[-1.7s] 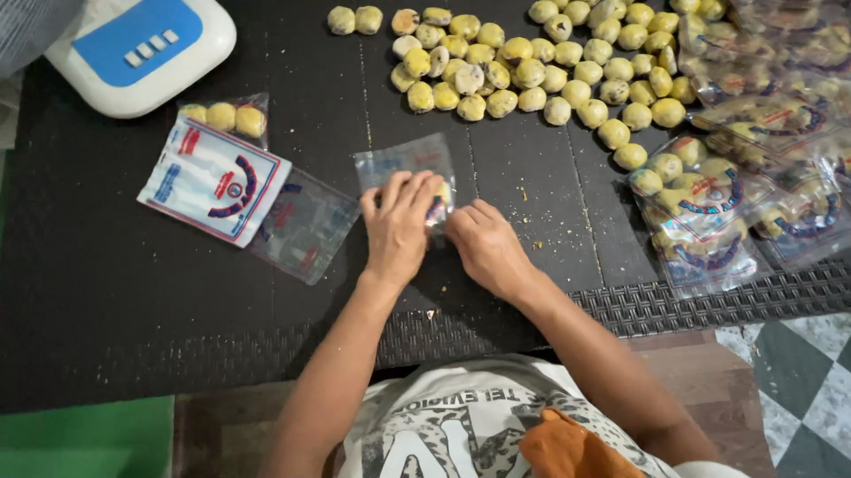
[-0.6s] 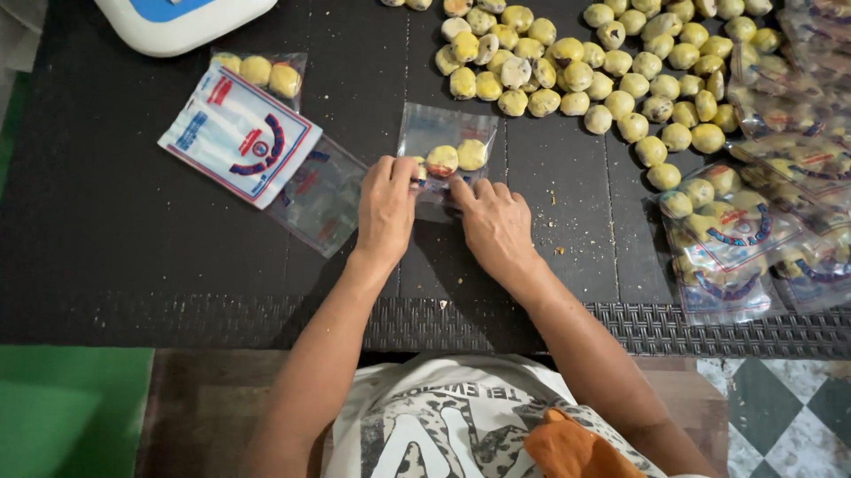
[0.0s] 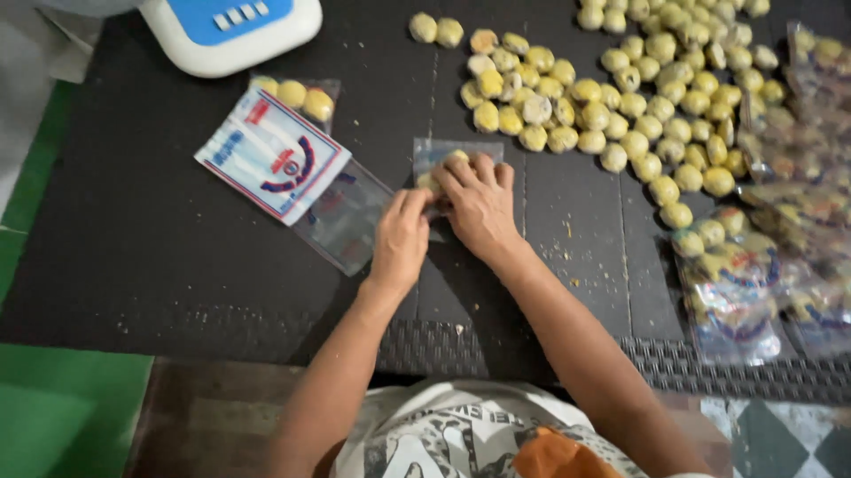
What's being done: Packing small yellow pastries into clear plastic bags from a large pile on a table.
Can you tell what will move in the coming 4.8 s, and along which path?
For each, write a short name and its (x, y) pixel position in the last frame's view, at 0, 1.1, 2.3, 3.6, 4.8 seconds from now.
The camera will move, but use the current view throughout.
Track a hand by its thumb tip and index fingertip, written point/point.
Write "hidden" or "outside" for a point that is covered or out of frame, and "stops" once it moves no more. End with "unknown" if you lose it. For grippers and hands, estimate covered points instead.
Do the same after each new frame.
clear printed plastic bag: (456, 183) (435, 185) (436, 183) (441, 196) (441, 195)
small yellow pastry: (428, 183) (405, 168) (406, 184) stops
small yellow pastry: hidden hidden (532, 181) (479, 240) hidden
small yellow pastry: hidden hidden (535, 156) (535, 156) (548, 249)
left hand: (422, 216)/(432, 197) (424, 221)/(424, 183) (463, 215)/(458, 189) (465, 221)/(463, 197) (477, 222)/(471, 219)
right hand: (433, 202)/(440, 179) (492, 207)/(469, 167) (466, 220)/(472, 209) (465, 255)/(481, 223) (537, 261)/(538, 248)

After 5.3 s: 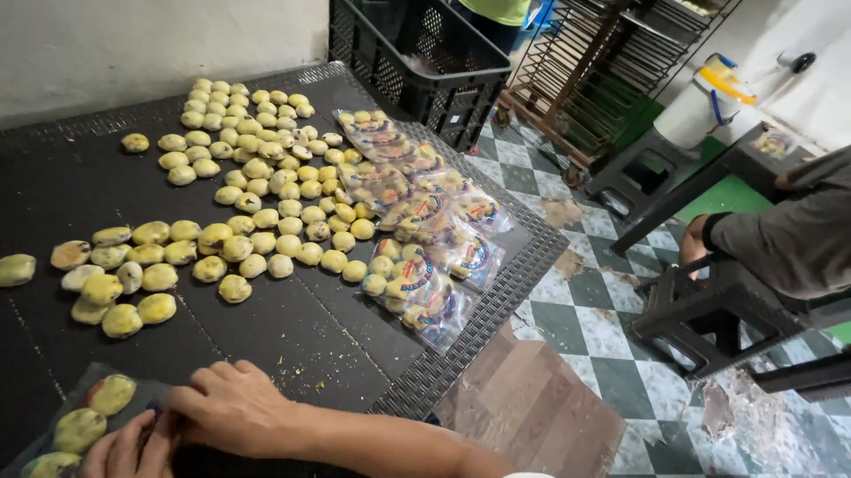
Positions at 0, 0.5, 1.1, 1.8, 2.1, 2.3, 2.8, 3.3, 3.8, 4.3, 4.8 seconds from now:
clear printed plastic bag: (100, 432) (85, 436) (87, 431) (107, 419) (103, 423) (95, 425) (163, 425) (382, 270) (381, 275) (373, 276) (385, 277)
small yellow pastry: (112, 394) (112, 394) (112, 394) (107, 387) (104, 388) (94, 384) (184, 388) (293, 303) (370, 243) stops
small yellow pastry: (80, 429) (80, 429) (80, 429) (69, 415) (62, 416) (54, 413) (151, 418) (274, 323) (358, 257) stops
small yellow pastry: (51, 466) (51, 466) (51, 466) (24, 452) (19, 454) (12, 453) (123, 452) (259, 347) (351, 276) (339, 273) (343, 276)
small yellow pastry: hidden hidden hidden (113, 436) (97, 432) (91, 429) hidden hidden hidden (376, 269) (378, 271)
small yellow pastry: (207, 415) (170, 426) (158, 423) (145, 418) (123, 415) (112, 411) hidden hidden hidden hidden hidden
small yellow pastry: hidden hidden hidden hidden (64, 461) (58, 460) (192, 385) (293, 328) (372, 284) (362, 286) (364, 285)
left hand: (161, 433)/(170, 408) (143, 444)/(132, 421) (130, 461)/(121, 428) outside outside outside outside/(167, 461) (362, 282)/(359, 271) (312, 254)/(312, 233) (321, 237)/(314, 207) (331, 204)/(326, 202)
right hand: (179, 430)/(173, 397) (170, 445)/(167, 406) (172, 432)/(171, 404) (175, 420)/(185, 413) (174, 419)/(153, 416) (172, 418)/(141, 410) (171, 467)/(165, 459) (376, 248)/(377, 250) (394, 267)/(393, 267) (386, 270)/(388, 268) (381, 212)/(388, 224)

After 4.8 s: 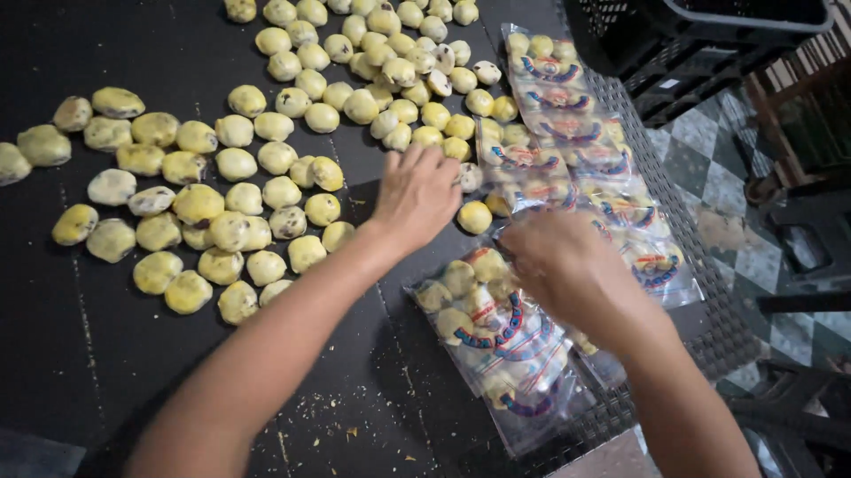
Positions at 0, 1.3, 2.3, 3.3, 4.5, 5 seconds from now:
left hand: (457, 183)/(452, 175) (439, 201)/(447, 190) (511, 108)/(503, 78) outside outside outside
right hand: (525, 246)/(528, 272) (523, 179)/(521, 145) (519, 173)/(520, 140) (364, 225)/(380, 170) (183, 441)/(156, 433) (119, 450)/(125, 457)

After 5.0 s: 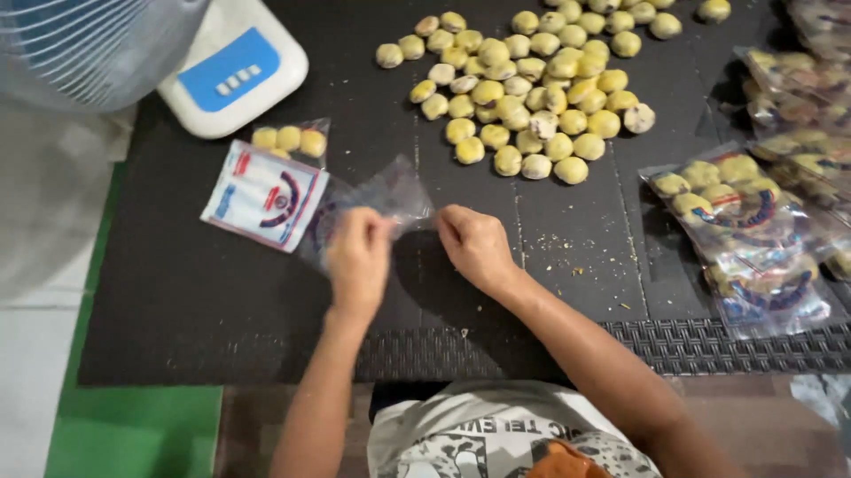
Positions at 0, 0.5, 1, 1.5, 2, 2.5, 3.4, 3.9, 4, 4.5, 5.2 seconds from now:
clear printed plastic bag: (386, 202) (425, 197) (420, 197) (426, 196) (427, 197) (432, 204) (436, 208) (423, 206) (423, 203) (430, 202) (427, 208)
small yellow pastry: (469, 150) (469, 158) (466, 171) (445, 179) stops
small yellow pastry: (507, 161) (497, 170) (486, 181) (484, 225) (481, 233) (483, 255) (482, 224) (468, 216) (462, 216) (478, 232) hidden
small yellow pastry: hidden hidden hidden (505, 163) (505, 163) (505, 163) (505, 163) (505, 163) (505, 163) (505, 163) (514, 199)
left hand: (388, 221)/(377, 227) (460, 235)/(446, 239) (453, 225)/(437, 228) (457, 225)/(448, 227) (453, 229)/(449, 237) (466, 232)/(445, 235) (466, 233)/(460, 205) (463, 229)/(452, 200) (459, 226)/(449, 196) (465, 230)/(457, 206) (448, 234)/(451, 205)
right hand: (438, 222)/(439, 229) (469, 165)/(476, 148) (473, 195)/(483, 177) (474, 241)/(477, 211) (484, 232)/(495, 213) (486, 243)/(474, 216) (491, 224)/(498, 218) (478, 206)/(484, 206) (474, 209)/(480, 209) (503, 217)/(506, 210) (509, 213)/(515, 188)

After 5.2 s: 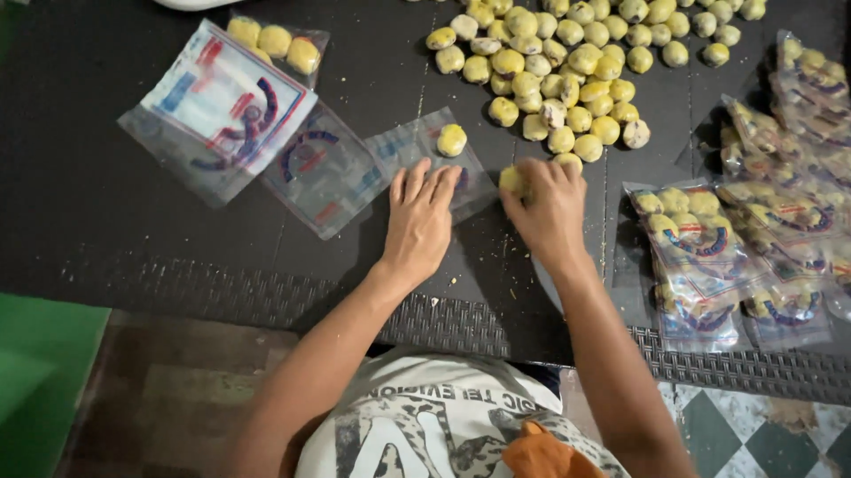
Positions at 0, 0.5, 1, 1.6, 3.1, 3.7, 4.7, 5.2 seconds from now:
clear printed plastic bag: (429, 166) (416, 164) (432, 170) (401, 157) (444, 168) (450, 168) (480, 181) (470, 178)
clear printed plastic bag: (193, 143) (193, 143) (126, 190) (359, 89) (274, 145) stops
small yellow pastry: (513, 181) (463, 191) (469, 194) hidden (476, 201) hidden hidden (482, 152)
small pale pastry: (538, 153) (538, 153) (538, 153) hidden (542, 208) (498, 208) (520, 207) (504, 171)
left hand: (445, 199)/(457, 169) (454, 199)/(454, 176) (468, 204)/(456, 178) (456, 214)/(455, 171) (481, 216)/(479, 179) (473, 212)/(485, 187) (493, 229)/(514, 192) (450, 191)/(454, 180)
right hand: (506, 194)/(520, 170) (478, 178)/(479, 177) (186, 206)/(206, 205) (325, 22)/(309, 17) (530, 218)/(543, 184) (494, 220)/(508, 189) (506, 247)/(526, 223) (504, 213)/(501, 191)

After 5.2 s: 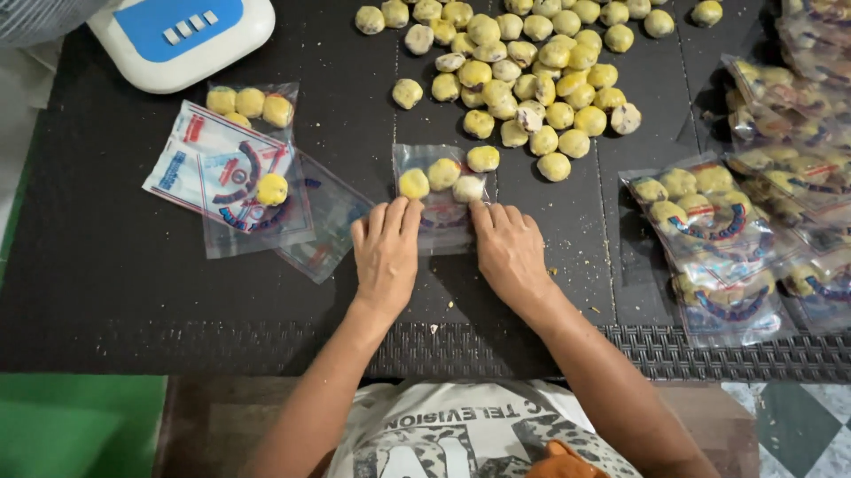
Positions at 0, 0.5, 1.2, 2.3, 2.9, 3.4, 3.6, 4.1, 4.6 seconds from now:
clear printed plastic bag: (439, 199) (432, 200) (433, 203) (425, 204) (393, 200) (412, 203) stops
small yellow pastry: (483, 158) (483, 158) (483, 158) (483, 158) (473, 143) hidden hidden hidden hidden
small yellow pastry: (414, 183) (394, 182) hidden (396, 177) (371, 192) stops
small yellow pastry: (444, 173) (424, 167) hidden (424, 175) (393, 179) stops
small pale pastry: (468, 189) (452, 169) (455, 175) (448, 178) (417, 168) stops
small yellow pastry: (553, 166) (553, 166) (553, 166) (553, 166) (553, 166) (553, 166) (552, 164) (449, 233) hidden
small pale pastry: (625, 118) (625, 118) (625, 118) (625, 118) (625, 118) (625, 118) (625, 118) (625, 118) (534, 216)
left hand: (417, 218)/(420, 206) (430, 207)/(448, 176) (433, 187)/(433, 175) (410, 219)/(419, 199) (410, 220)/(410, 188) (431, 224)/(427, 191) (438, 225)/(440, 192) (437, 225)/(436, 196) (445, 224)/(449, 198)
right hand: (483, 227)/(477, 205) (481, 221)/(462, 174) (484, 239)/(473, 189) (464, 215)/(447, 188) (453, 172)/(448, 148) (467, 232)/(449, 214) (546, 174)/(562, 149) (442, 253)/(458, 225) (518, 217)/(520, 200)

